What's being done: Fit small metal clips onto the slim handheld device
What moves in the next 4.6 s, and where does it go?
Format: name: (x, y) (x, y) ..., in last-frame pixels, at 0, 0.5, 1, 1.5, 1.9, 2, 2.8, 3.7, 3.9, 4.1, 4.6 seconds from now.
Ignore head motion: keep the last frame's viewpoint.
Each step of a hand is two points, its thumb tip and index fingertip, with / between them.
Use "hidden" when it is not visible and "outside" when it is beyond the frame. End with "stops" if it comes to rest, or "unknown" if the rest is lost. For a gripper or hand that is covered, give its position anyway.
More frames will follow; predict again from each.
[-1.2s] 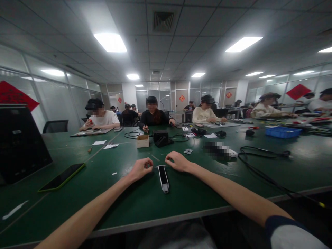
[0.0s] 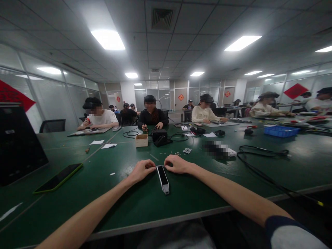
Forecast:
right hand: (166, 167)/(166, 167) (165, 166)/(166, 166) (182, 153)/(180, 153) (180, 155)/(181, 155) (181, 154)/(181, 156) (181, 155)/(182, 156) (180, 159)/(181, 159) (159, 166)/(160, 163) (159, 166)/(160, 163) (163, 162)/(163, 162) (167, 167)/(166, 167)

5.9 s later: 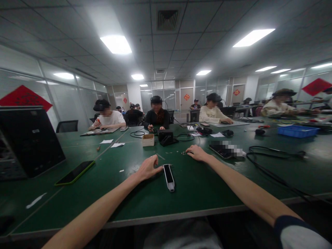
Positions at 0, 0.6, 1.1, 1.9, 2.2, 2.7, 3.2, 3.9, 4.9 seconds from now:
left hand: (163, 167)/(158, 165) (162, 161)/(155, 173) (161, 161)/(155, 171) (161, 168)/(161, 167) (161, 169)/(161, 167) (162, 168)/(162, 166) (161, 168)/(162, 166) (163, 163)/(164, 162) (159, 166)/(159, 165)
right hand: (188, 154)/(186, 153) (189, 157)/(189, 158) (188, 158)/(187, 158) (188, 159)/(188, 160) (188, 160)/(190, 162) (187, 160)/(187, 160) (181, 159)/(180, 158) (166, 163)/(165, 161) (169, 160)/(171, 161)

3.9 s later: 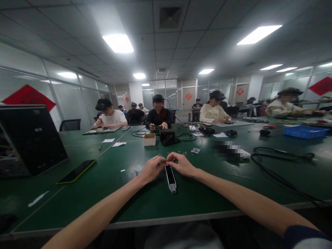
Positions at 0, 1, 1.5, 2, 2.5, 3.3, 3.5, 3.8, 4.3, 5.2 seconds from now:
left hand: (165, 163)/(166, 162) (160, 166)/(160, 165) (161, 169)/(161, 168) (163, 168)/(163, 168) stops
right hand: (168, 163)/(167, 162) (171, 160)/(173, 161) (176, 166)/(175, 167) (186, 153)/(184, 154) (187, 155)/(186, 156) (190, 161)/(192, 162) (183, 163)/(182, 163) (177, 166)/(176, 166) (176, 167)/(175, 166) (174, 167)/(173, 165)

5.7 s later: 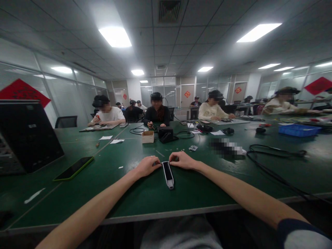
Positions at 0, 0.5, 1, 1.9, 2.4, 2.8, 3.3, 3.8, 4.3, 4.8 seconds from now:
right hand: (170, 164)/(170, 162) (184, 151)/(180, 151) (186, 151)/(183, 151) (185, 157)/(186, 159) (173, 162)/(170, 162) (172, 162)/(170, 162) (169, 164)/(168, 161) (189, 147)/(189, 145) (194, 148)/(194, 148) (195, 146)/(194, 147)

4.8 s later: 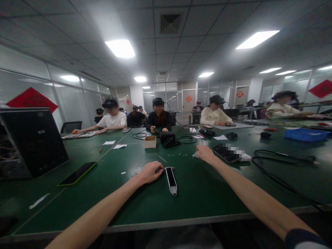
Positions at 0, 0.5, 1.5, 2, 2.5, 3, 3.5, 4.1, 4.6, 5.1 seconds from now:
silver metal clip bracket: (196, 155) (195, 155) (161, 161) (158, 170) (160, 169) (161, 170) (161, 171) hidden hidden hidden
silver metal clip bracket: (198, 154) (198, 154) (198, 154) (198, 154) (198, 154) (198, 154) (198, 154) (198, 154) (176, 166) (174, 168)
left hand: (162, 170)/(163, 171) (163, 170)/(163, 171) (160, 158)/(160, 160) (156, 166)/(159, 168) (157, 165)/(159, 164) (160, 167)/(161, 165) (160, 168)/(160, 168) (162, 171)/(162, 170) stops
right hand: (198, 151)/(197, 152) (197, 154)/(198, 153) (171, 163)/(168, 161) (175, 167)/(175, 168) (175, 167)/(176, 169) (174, 167)/(175, 169) (195, 150)/(196, 151) (197, 153)/(199, 154) (177, 170)/(177, 169) (177, 170)/(177, 170)

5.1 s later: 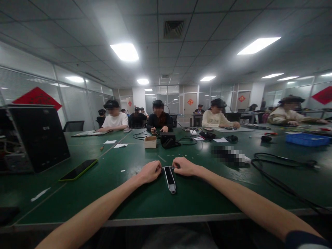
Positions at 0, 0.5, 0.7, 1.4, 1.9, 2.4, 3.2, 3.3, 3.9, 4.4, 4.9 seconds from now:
right hand: (175, 170)/(176, 169) (173, 169)/(173, 167) (172, 166)/(173, 167) (175, 168)/(173, 167) (172, 167)/(172, 168) (170, 168)/(171, 169) (194, 154)/(193, 154) (193, 155)/(191, 155) (193, 158)/(193, 159) (175, 165)/(177, 167) (173, 165)/(176, 169)

